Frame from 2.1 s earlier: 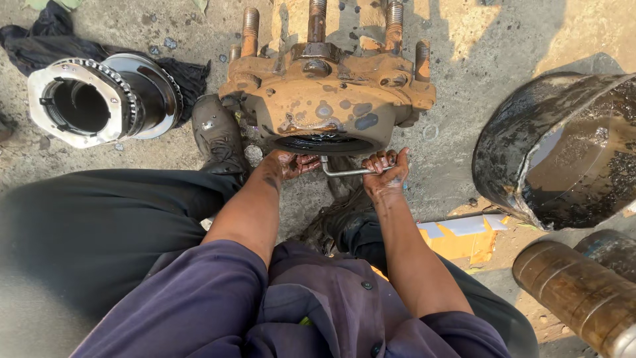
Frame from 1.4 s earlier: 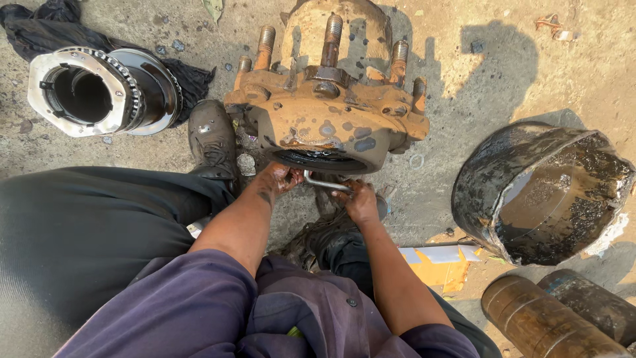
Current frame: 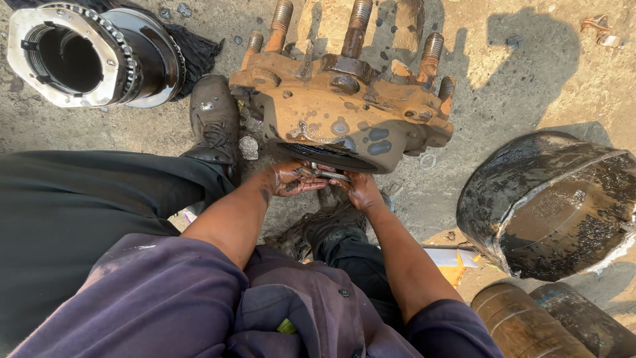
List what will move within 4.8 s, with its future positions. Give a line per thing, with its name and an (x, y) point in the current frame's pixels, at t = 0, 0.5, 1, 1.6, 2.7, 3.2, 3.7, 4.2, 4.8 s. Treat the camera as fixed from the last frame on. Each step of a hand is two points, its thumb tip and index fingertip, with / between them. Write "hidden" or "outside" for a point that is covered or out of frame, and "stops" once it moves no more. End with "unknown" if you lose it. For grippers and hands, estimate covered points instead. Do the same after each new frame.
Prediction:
L-shaped steel socket wrench: (326, 173) (327, 175) (313, 173) (293, 175) (337, 258) (336, 289) (350, 293) (355, 259) (425, 313)
left hand: (318, 169)/(327, 166) (320, 167)/(327, 165) (310, 163)/(321, 165) (304, 150)/(309, 159) (301, 215)/(298, 213) (304, 309)/(308, 293) (301, 304)/(295, 284) (307, 277)/(305, 259) (304, 262)/(295, 246)
right hand: (332, 182)/(344, 173) (334, 185)/(346, 180) (324, 181)/(335, 173) (277, 193)/(281, 181) (350, 251)/(341, 247) (382, 276)/(357, 277) (365, 292)/(342, 283) (368, 256)/(344, 259) (429, 311)/(410, 306)

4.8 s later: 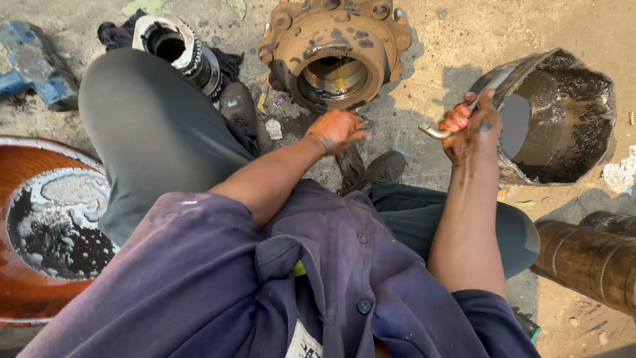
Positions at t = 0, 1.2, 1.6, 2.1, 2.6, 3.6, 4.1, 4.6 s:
L-shaped steel socket wrench: (475, 101) (364, 101) (364, 107) (361, 53) (359, 55) (361, 56) (360, 62) (356, 62)
left hand: (358, 132)/(346, 130) (349, 59)/(346, 61) (356, 60)/(354, 62) (366, 43)/(369, 59) (361, 41)/(362, 60) (358, 46)/(370, 53) (360, 43)/(365, 54) (370, 46)/(372, 58)
right hand: (478, 99)/(461, 104) (389, 114)/(382, 112) (377, 122)/(372, 113) (364, 91)/(367, 71) (359, 100)/(369, 83) (365, 87)/(355, 93) (398, 69)/(354, 94) (377, 82)/(389, 81)

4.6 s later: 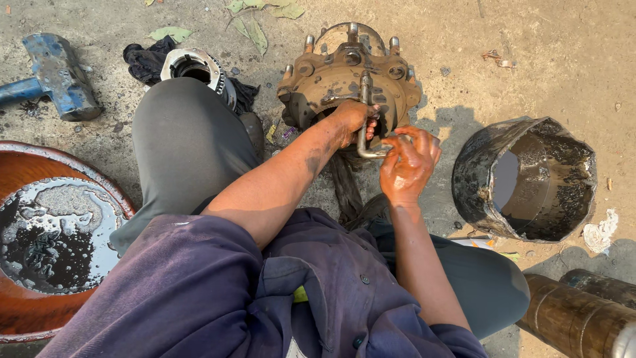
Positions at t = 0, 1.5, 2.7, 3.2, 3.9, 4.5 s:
L-shaped steel socket wrench: (364, 119) (370, 112) (370, 116) (377, 113) (377, 111) (368, 114)
left hand: (378, 105)/(379, 116) (372, 99)/(378, 104) (373, 100)/(378, 110) (378, 93)/(383, 105) (381, 92)/(382, 104) (370, 98)/(377, 111)
right hand: (383, 142)/(394, 142) (382, 144)/(354, 156) (380, 142)/(394, 136) (388, 142)/(370, 146) (383, 140)/(373, 144) (375, 149)/(360, 152)

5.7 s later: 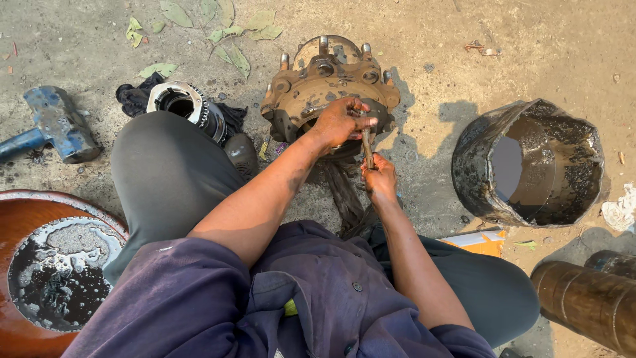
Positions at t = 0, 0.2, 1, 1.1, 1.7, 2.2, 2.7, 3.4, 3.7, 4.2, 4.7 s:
L-shaped steel socket wrench: (367, 145) (367, 143) (363, 144) (366, 143) (375, 135) (384, 134) (389, 134) stops
small dark bolt: (358, 113) (356, 112) (330, 93) (327, 90) hidden hidden (364, 146) (373, 148) (376, 148) stops
left hand: (372, 120)/(367, 113) (359, 105)/(357, 110) (336, 90)/(339, 96) (326, 85)/(329, 87) (352, 93)/(334, 95) (352, 99)/(344, 97) (362, 150)/(355, 148) (372, 151)/(365, 145) (375, 154)/(363, 144) (376, 157)/(370, 138) (376, 151)/(357, 143)
right hand: (366, 169)/(363, 164) (367, 171)/(366, 167) (367, 174)/(365, 170) (367, 171)/(365, 169) (373, 166)/(371, 162) (375, 165)/(374, 161) (372, 148)/(371, 147) (376, 144)/(375, 147) (377, 149)/(375, 147) (379, 151)/(378, 145) (374, 154)/(377, 146)

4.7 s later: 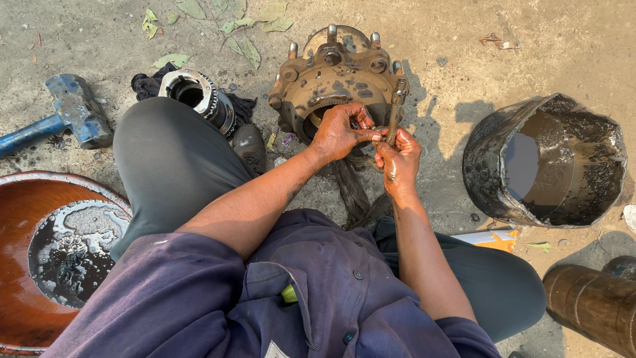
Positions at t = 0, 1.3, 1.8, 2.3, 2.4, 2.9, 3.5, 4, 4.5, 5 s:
L-shaped steel socket wrench: (395, 118) (416, 129) (425, 108) (398, 122) (391, 117) (395, 127) (392, 134) (393, 132) (397, 133) (386, 131)
left hand: (378, 137)/(357, 128) (54, 148)/(59, 153) (78, 224)/(85, 227) (288, 19)/(289, 29) (379, 69)/(380, 71) (404, 119)/(392, 133) (396, 114)/(399, 132) (404, 131)/(403, 148) (397, 130)/(403, 134) (389, 129)/(393, 134)
right hand: (376, 141)/(379, 133) (417, 130)/(413, 124) (439, 127)/(431, 123) (405, 130)/(396, 131) (401, 132)/(393, 132) (403, 141)/(398, 145) (401, 141)/(399, 147) (392, 170)/(404, 168) (383, 163)/(389, 167) (402, 138)/(388, 154)

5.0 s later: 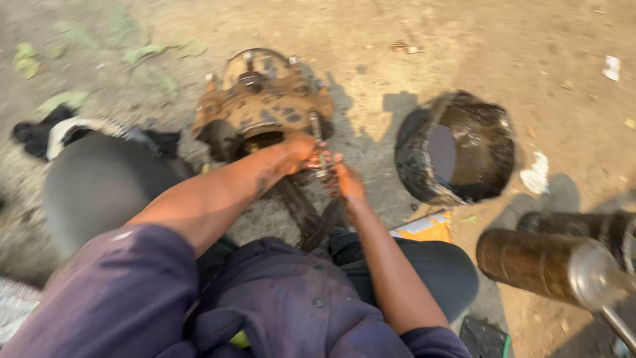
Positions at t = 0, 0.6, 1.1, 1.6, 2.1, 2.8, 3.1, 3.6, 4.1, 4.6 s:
L-shaped steel socket wrench: (320, 145) (321, 146) (319, 149) (324, 147) (318, 149) (323, 149) (327, 145) (324, 150) (334, 144) (341, 184)
left hand: (323, 142)/(328, 146) (320, 135)/(318, 143) (328, 138)/(318, 146) (322, 132)/(326, 139) (321, 135)/(328, 139) (324, 137)/(327, 142) (323, 130)/(331, 135) (319, 139)/(327, 142) (339, 147)/(336, 141) (313, 161)/(317, 155)
right hand: (336, 152)/(326, 169) (345, 163)/(351, 148) (328, 181)/(330, 169) (321, 177)/(316, 174) (340, 159)/(330, 169) (349, 156)/(342, 161) (331, 173)/(321, 178) (335, 167)/(330, 169) (332, 185)/(328, 177) (324, 184)/(333, 196)

